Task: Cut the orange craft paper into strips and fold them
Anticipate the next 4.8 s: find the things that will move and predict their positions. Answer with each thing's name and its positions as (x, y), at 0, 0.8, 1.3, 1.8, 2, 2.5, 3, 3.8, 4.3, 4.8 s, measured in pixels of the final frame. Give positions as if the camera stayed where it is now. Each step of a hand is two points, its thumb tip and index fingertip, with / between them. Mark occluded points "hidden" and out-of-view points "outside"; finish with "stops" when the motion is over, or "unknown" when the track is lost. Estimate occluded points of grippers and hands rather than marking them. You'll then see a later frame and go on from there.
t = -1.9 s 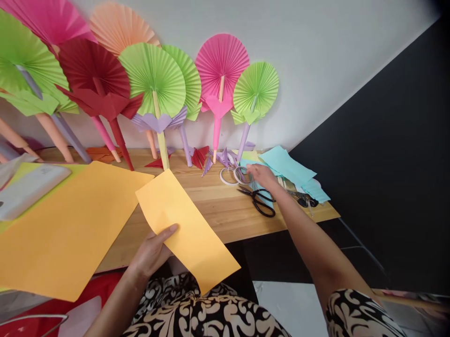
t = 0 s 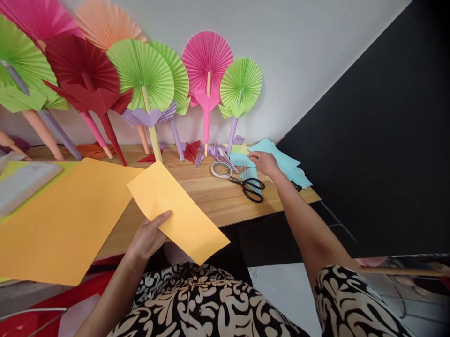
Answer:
orange paper strip: (176, 212) (175, 211) (176, 212) (168, 177) (166, 163) (195, 169) (155, 141) (140, 142) stops
black-handled scissors: (246, 185) (246, 185) (246, 185) (251, 187) (278, 186) (222, 158) (219, 163) (198, 227) (198, 224) (199, 224)
left hand: (173, 210)/(172, 199) (174, 212)/(170, 199) (175, 211)/(173, 200) (169, 182)/(168, 166) (165, 166)/(166, 153) (195, 168)/(199, 161) (153, 143)/(157, 145) (138, 145)/(141, 144) (139, 145)/(144, 146) (140, 145)/(144, 146)
right hand: (248, 158)/(243, 157) (260, 148)/(261, 148) (254, 189)/(247, 180) (259, 195)/(252, 180) (271, 190)/(267, 174) (210, 164)/(212, 148) (215, 157)/(206, 151) (205, 224)/(178, 223) (204, 220)/(178, 219) (204, 220)/(178, 217)

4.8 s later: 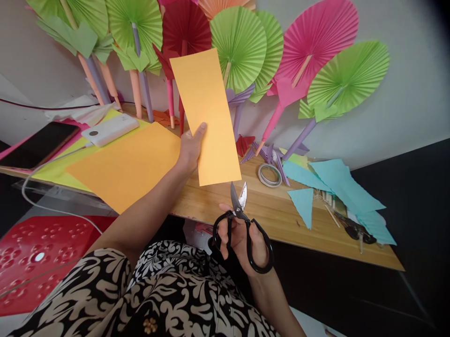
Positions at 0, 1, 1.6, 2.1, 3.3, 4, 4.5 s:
orange paper strip: (207, 119) (209, 119) (218, 120) (219, 122) (219, 124) (218, 127) (215, 125)
black-handled scissors: (240, 222) (238, 221) (243, 214) (243, 217) (240, 215) (243, 214) (247, 210)
left hand: (208, 121)/(209, 123) (208, 122)/(210, 124) (216, 127)/(216, 128) stops
right hand: (251, 222)/(220, 205) (248, 220)/(219, 204) (254, 211)/(224, 194) (251, 212)/(224, 202) (246, 210)/(224, 202) (254, 209)/(226, 200) (253, 202)/(228, 191)

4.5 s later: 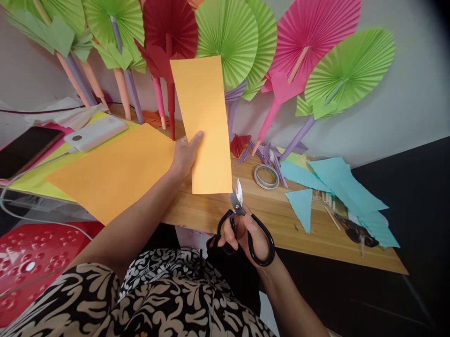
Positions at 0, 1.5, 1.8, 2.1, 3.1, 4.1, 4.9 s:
orange paper strip: (205, 126) (184, 115) (184, 115) (184, 117) (184, 117) (195, 123) (195, 122)
black-handled scissors: (240, 217) (241, 181) (241, 180) (240, 180) (239, 179) (241, 181) (245, 180)
left hand: (205, 130)/(206, 131) (188, 120)/(187, 119) (188, 120)/(187, 119) (188, 121)/(185, 118) (188, 120)/(186, 118) (198, 126)/(196, 127) (200, 128)/(198, 129)
right hand: (244, 212)/(220, 197) (244, 175)/(224, 176) (242, 175)/(224, 174) (241, 175)/(224, 175) (245, 174)/(222, 169) (246, 176)/(220, 170) (250, 174)/(224, 176)

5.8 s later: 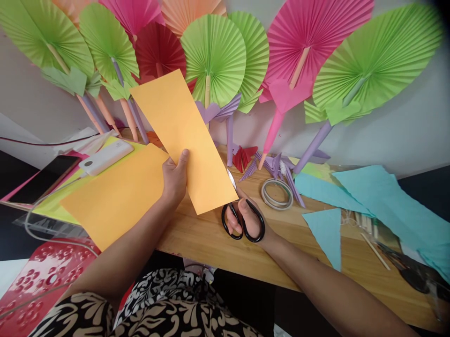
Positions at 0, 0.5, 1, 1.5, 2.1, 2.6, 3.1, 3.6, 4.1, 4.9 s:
orange paper strip: (186, 143) (185, 142) (188, 144) (189, 145) (185, 141) (195, 145) (188, 144) (186, 139) stops
black-handled scissors: (239, 204) (238, 203) (239, 202) (240, 202) (239, 199) (239, 200) (240, 195) (239, 192) (241, 197) (243, 196)
left hand: (187, 148)/(189, 147) (187, 147)/(189, 148) (189, 149)/(191, 149) (191, 149)/(194, 149) (187, 146)/(189, 148) (195, 151)/(197, 152) (190, 148)/(191, 148) stops
right hand: (240, 198)/(217, 189) (240, 196)/(216, 195) (243, 194)/(217, 194) (243, 195)/(222, 193) (244, 196)/(219, 194) (244, 194)/(219, 192) (249, 189)/(226, 211) (247, 187)/(225, 191) (245, 192)/(221, 195) (246, 190)/(222, 193)

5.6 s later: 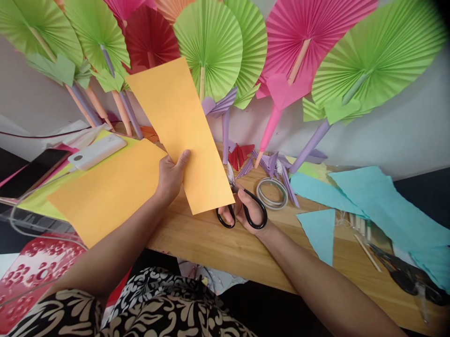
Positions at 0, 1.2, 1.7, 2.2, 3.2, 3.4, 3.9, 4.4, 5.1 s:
orange paper strip: (184, 138) (186, 141) (186, 142) (185, 142) (186, 144) (190, 147) (178, 139) (180, 141) (186, 142)
left hand: (190, 150)/(191, 149) (191, 150)/(193, 150) (190, 150)/(192, 148) (191, 150)/(192, 148) (189, 150)/(190, 147) (189, 151)/(192, 150) (180, 144)/(184, 145) (180, 145)/(184, 146) (187, 147)/(189, 149)
right hand: (239, 189)/(221, 192) (238, 186)/(221, 189) (237, 186)/(222, 189) (235, 186)/(219, 184) (233, 187)/(218, 183) (230, 192)/(218, 183) (231, 197)/(213, 183) (232, 197)/(213, 183) (231, 194)/(213, 183)

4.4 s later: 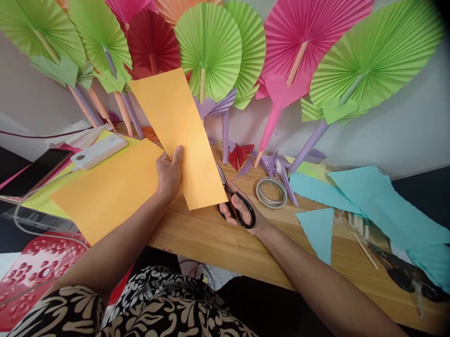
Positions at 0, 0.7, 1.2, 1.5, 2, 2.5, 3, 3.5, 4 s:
orange paper strip: (181, 140) (187, 142) (189, 143) (189, 143) (193, 146) stops
left hand: (181, 144)/(185, 146) (188, 147)/(190, 148) (193, 151)/(193, 151) (193, 151)/(194, 152) (198, 153)/(197, 152) stops
right hand: (232, 196)/(213, 182) (231, 193)/(213, 182) (235, 193)/(217, 185) (236, 193)/(218, 184) (234, 191)/(219, 187) stops

